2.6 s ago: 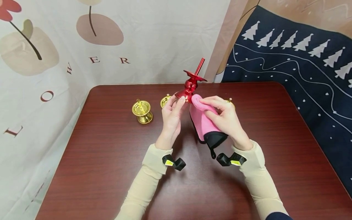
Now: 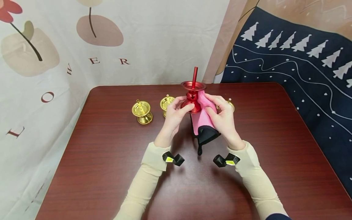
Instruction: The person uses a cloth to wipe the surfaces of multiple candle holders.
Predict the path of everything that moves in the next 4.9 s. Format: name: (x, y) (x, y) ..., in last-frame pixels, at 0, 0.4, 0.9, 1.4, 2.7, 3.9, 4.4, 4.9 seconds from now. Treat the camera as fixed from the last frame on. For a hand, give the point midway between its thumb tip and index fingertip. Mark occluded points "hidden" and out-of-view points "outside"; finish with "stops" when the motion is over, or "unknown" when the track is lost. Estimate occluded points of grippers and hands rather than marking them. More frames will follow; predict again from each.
red metal candle holder: (193, 95) (191, 97) (190, 96) (195, 98) (198, 105) stops
pink and black cloth: (205, 119) (206, 120) (212, 136) (220, 138) (221, 133) (219, 133) (219, 129) (217, 129)
left hand: (186, 101) (187, 102) (186, 100) (191, 102) (193, 108) (193, 110) (182, 114) (168, 115)
right hand: (201, 100) (199, 105) (206, 119) (216, 119) (223, 117) (222, 116) stops

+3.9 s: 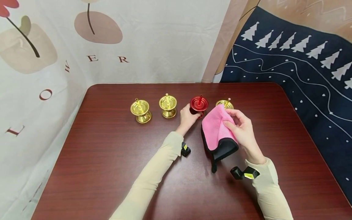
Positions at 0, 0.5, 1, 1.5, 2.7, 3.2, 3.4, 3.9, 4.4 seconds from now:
gold metal candle holder: (168, 106) (168, 106) (168, 106) (168, 105) (172, 105) (174, 105) (175, 104) (182, 105) (188, 105)
pink and black cloth: (218, 133) (218, 129) (217, 129) (215, 129) (215, 128) (216, 126) (216, 124) (211, 115) (208, 109)
left hand: (192, 110) (181, 113) (167, 114) (163, 110) (167, 110) (171, 110) (171, 109) (176, 110) (180, 111)
right hand: (221, 116) (221, 113) (220, 113) (218, 114) (218, 112) (219, 109) (219, 107) (216, 99) (211, 92)

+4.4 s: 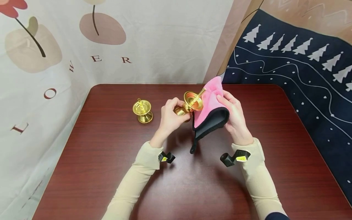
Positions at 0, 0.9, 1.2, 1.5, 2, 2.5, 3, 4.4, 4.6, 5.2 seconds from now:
gold metal candle holder: (190, 105) (192, 104) (192, 105) (192, 104) (188, 101) (190, 102) (186, 99) stops
left hand: (182, 111) (186, 107) (187, 108) (186, 107) (181, 105) (182, 106) (179, 104) (182, 103) stops
right hand: (213, 93) (207, 96) (206, 96) (208, 93) (211, 95) (207, 94) (210, 99) (211, 100) (209, 98) (205, 97)

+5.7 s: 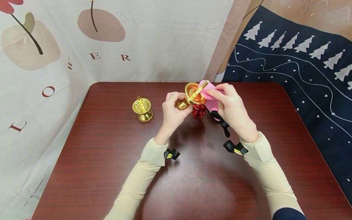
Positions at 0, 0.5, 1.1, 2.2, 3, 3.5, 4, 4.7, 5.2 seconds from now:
gold metal candle holder: (191, 98) (190, 100) (190, 100) (201, 111) (202, 110) (193, 101) (193, 101) (191, 98) (193, 95)
pink and black cloth: (212, 103) (214, 101) (209, 107) (217, 104) (220, 107) (217, 121) (208, 119) (212, 115) (205, 117)
left hand: (184, 102) (183, 104) (183, 104) (193, 116) (194, 115) (184, 106) (183, 103) (185, 104) (188, 101)
right hand: (207, 95) (209, 95) (204, 103) (213, 93) (216, 95) (214, 100) (203, 100) (213, 98) (204, 97)

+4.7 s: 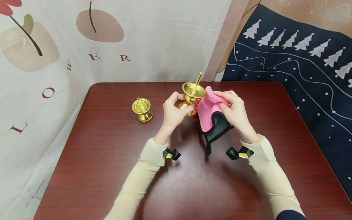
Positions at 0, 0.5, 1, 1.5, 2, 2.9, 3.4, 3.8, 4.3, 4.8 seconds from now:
gold metal candle holder: (190, 98) (193, 94) (199, 92) (200, 90) (199, 87) (195, 83) (195, 86) (192, 83) (194, 87) (194, 86)
pink and black cloth: (212, 114) (204, 116) (208, 114) (206, 114) (204, 112) (204, 117) (205, 109) (203, 116) (203, 110) (203, 112)
left hand: (184, 103) (187, 100) (192, 103) (192, 101) (187, 100) (183, 97) (183, 97) (180, 96) (183, 99) (184, 99)
right hand: (212, 97) (203, 96) (208, 93) (209, 93) (209, 92) (202, 102) (206, 94) (198, 104) (202, 94) (203, 95)

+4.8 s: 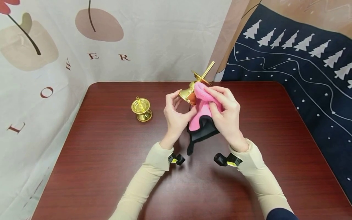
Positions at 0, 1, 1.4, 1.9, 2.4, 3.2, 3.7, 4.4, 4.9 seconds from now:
pink and black cloth: (203, 112) (199, 111) (205, 122) (200, 113) (202, 123) (205, 121) (201, 117) (202, 114) (202, 111)
left hand: (184, 99) (186, 100) (180, 99) (182, 99) (176, 97) (177, 97) (180, 99) stops
right hand: (203, 95) (194, 94) (196, 105) (202, 96) (201, 103) (197, 102) (196, 97) (200, 97) (199, 93)

